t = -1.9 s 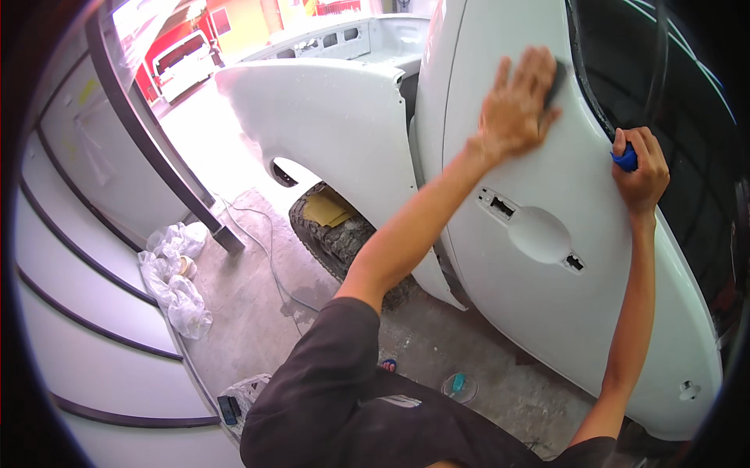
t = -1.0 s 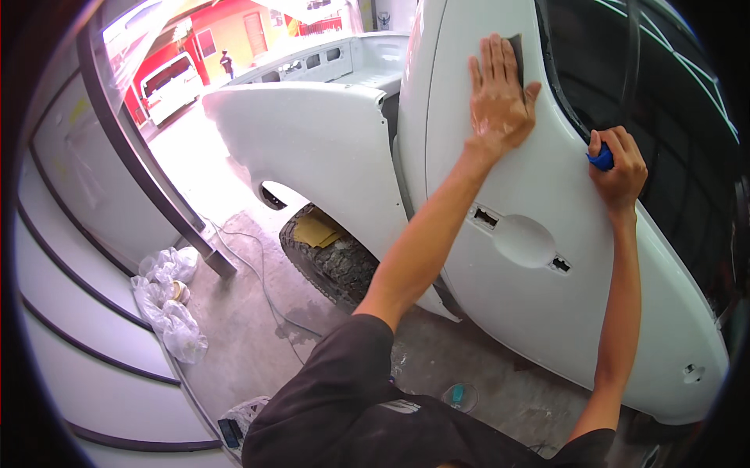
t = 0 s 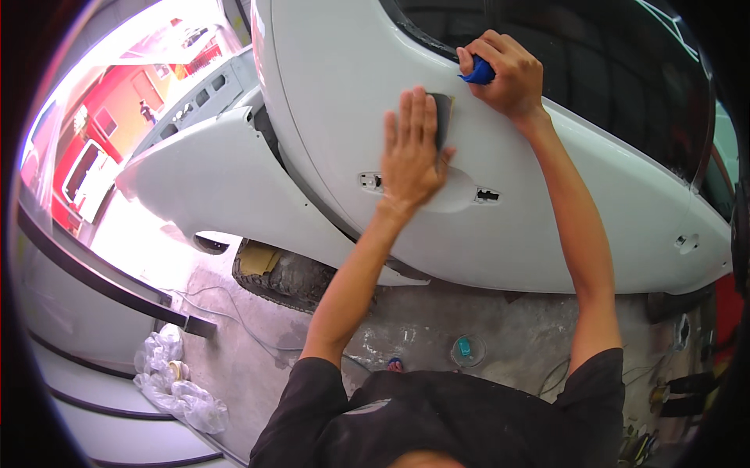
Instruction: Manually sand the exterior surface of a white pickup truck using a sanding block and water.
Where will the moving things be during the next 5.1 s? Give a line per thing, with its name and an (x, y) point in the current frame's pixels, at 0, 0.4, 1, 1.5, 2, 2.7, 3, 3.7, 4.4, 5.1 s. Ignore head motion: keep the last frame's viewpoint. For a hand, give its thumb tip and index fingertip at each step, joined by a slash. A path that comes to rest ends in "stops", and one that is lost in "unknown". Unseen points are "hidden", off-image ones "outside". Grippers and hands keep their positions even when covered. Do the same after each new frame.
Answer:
gray sandpaper-wrapped sanding block: (441, 117) (422, 107) (309, 33) (315, 66) (394, 137) (354, 81) (378, 46) (422, 65) (429, 81) (462, 100)
blue cloth: (478, 71) (473, 72) (462, 71) (459, 69) (476, 74) (463, 68) (466, 71) (478, 74) (481, 69) (502, 54)
left hand: (453, 148)/(427, 97) (431, 129)/(403, 79) (356, 59)/(315, 29) (359, 86)/(315, 56) (367, 122)/(323, 91) (402, 114)/(362, 78) (402, 82)/(369, 37) (433, 96)/(402, 44) (414, 101)/(418, 57) (417, 114)/(454, 78)
right hand: (460, 51)/(472, 56) (452, 52)/(465, 56) (447, 51)/(459, 54) (443, 49)/(457, 53) (452, 51)/(465, 54) (454, 51)/(465, 57) (455, 52)/(466, 58) (458, 51)/(469, 56) (457, 47)/(469, 54) (480, 31)/(487, 41)

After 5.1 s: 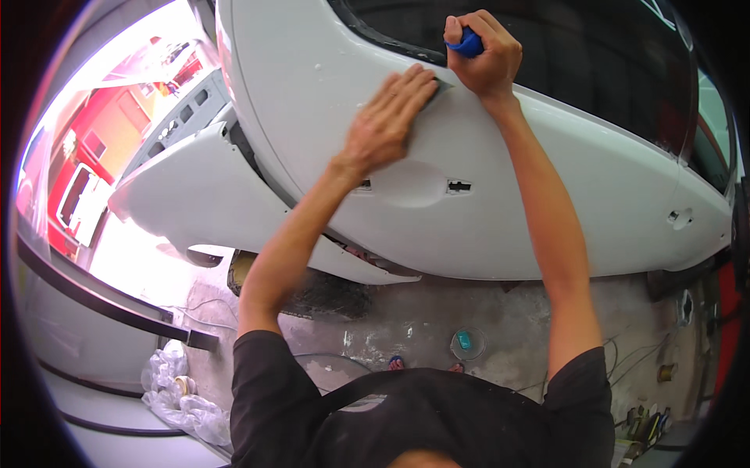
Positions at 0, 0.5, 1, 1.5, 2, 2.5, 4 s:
gray sandpaper-wrapped sanding block: (431, 94) (365, 73) (432, 97) (346, 66) (332, 43) (421, 118) (327, 147)
blue cloth: (466, 43) (453, 44) (463, 41) (451, 45) (452, 44) (462, 50) (453, 60)
left hand: (389, 112)/(420, 72) (355, 92)/(382, 53) (395, 104)/(428, 71) (349, 81)/(368, 47) (377, 74)/(337, 34) (398, 103)/(358, 63) (339, 153)/(301, 121)
right hand: (442, 23)/(450, 32) (446, 21)/(453, 33) (449, 22)/(458, 33) (435, 25)/(446, 34) (443, 25)/(454, 34) (448, 31)/(460, 40) (433, 42)/(447, 45)

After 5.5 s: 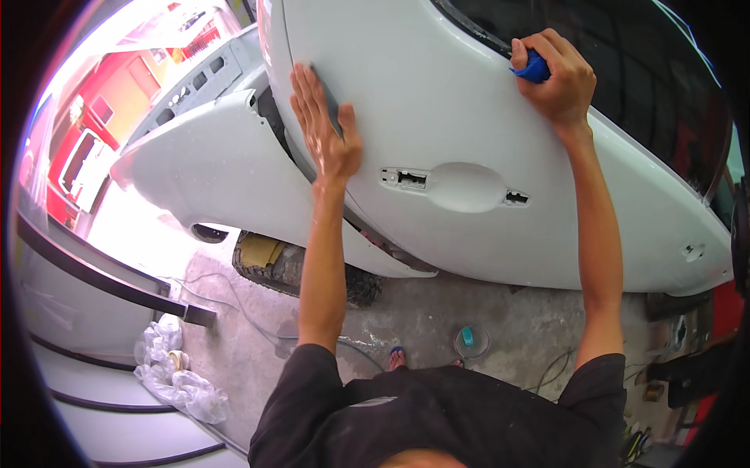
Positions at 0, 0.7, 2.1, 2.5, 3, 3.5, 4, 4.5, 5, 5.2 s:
gray sandpaper-wrapped sanding block: (328, 99) (391, 186) (426, 173) (423, 161) (376, 148) (356, 161) (315, 89) (347, 125) (367, 154) (337, 122)
left hand: (358, 107)/(313, 74) (378, 191)/(371, 160) (413, 190)/(401, 152) (408, 186)/(400, 141) (392, 173)/(367, 142) (354, 162)/(336, 136) (328, 123)/(314, 93) (355, 150)/(341, 117) (361, 162)/(348, 133) (346, 142)/(332, 110)

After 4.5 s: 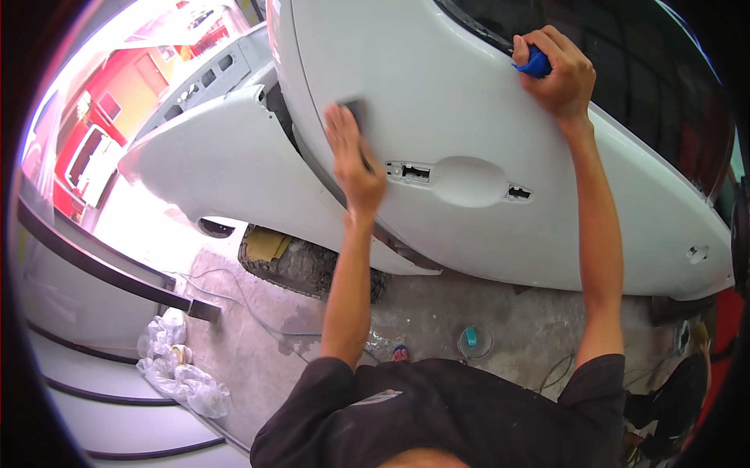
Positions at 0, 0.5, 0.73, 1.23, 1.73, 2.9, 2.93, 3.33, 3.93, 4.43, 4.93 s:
gray sandpaper-wrapped sanding block: (354, 119) (373, 148) (344, 116) (400, 166) (370, 123) (379, 130) (365, 110) (388, 134) (340, 29) (331, 30) (386, 65)
left hand: (361, 144)/(348, 111) (367, 156)/(355, 127) (352, 136)/(339, 105) (385, 182)/(385, 143) (369, 146)/(362, 111) (369, 135)/(359, 104) (370, 133)/(360, 103) (380, 157)/(376, 120) (352, 60)/(340, 28) (338, 51)/(323, 20) (384, 92)/(376, 53)

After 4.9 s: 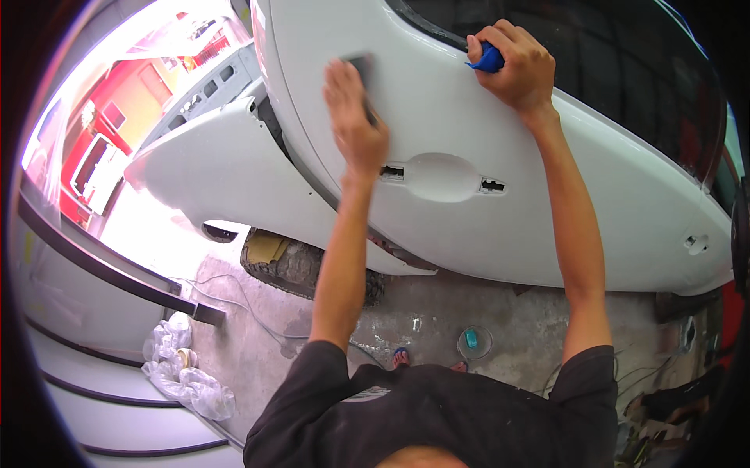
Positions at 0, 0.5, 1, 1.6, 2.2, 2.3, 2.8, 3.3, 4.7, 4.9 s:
gray sandpaper-wrapped sanding block: (361, 74) (436, 128) (407, 77) (335, 18) (354, 113) (318, 76) (292, 24) (314, 174) (314, 273) (324, 269)
blue cloth: (489, 58) (488, 60) (484, 63) (482, 58) (487, 59) (485, 59) (481, 44) (356, 54) (320, 91) (321, 47)
left hand: (361, 98)/(351, 63) (420, 161)/(425, 109) (392, 114)/(395, 63) (345, 49)/(332, 17) (355, 132)/(346, 99) (320, 96)/(308, 64) (293, 41)/(285, 16) (312, 190)/(317, 172) (307, 284)/(315, 273) (317, 280)/(326, 271)
right hand: (469, 38)/(479, 44) (474, 40)/(483, 46) (470, 41)/(480, 46) (467, 41)/(476, 47) (471, 43)/(480, 49) (468, 39)/(478, 47) (476, 42)/(467, 12) (352, 78)/(332, 54) (310, 106)/(286, 80) (311, 55)/(317, 8)

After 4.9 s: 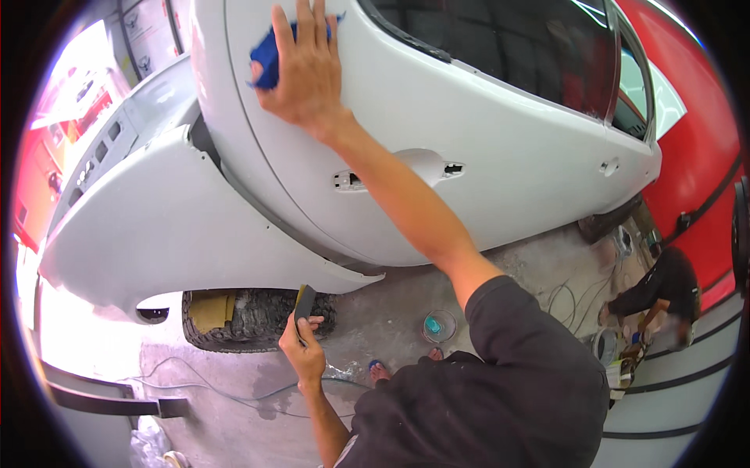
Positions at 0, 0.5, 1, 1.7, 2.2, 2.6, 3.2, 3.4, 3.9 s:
gray sandpaper-wrapped sanding block: (304, 305) (330, 294) (312, 317) (304, 318) (287, 330) (302, 354) (433, 288) (439, 288) (462, 321)
blue cloth: (277, 54) (397, 104) hidden hidden (279, 169) (374, 277) (431, 302) (434, 303) (450, 337)
left hand: (302, 319)/(305, 306) (326, 310)/(329, 296) (311, 332)/(311, 320) (303, 334)/(300, 322) (291, 344)/(284, 331) (302, 363)/(304, 353) (424, 295)/(440, 295) (430, 295)/(441, 295) (460, 321)/(464, 340)
right hand: (261, 63)/(281, 9) (379, 104)/(425, 63) outside outside (298, 186)/(283, 189) (379, 281)/(365, 282) (422, 296)/(423, 304) (429, 308)/(434, 292) (465, 314)/(448, 315)

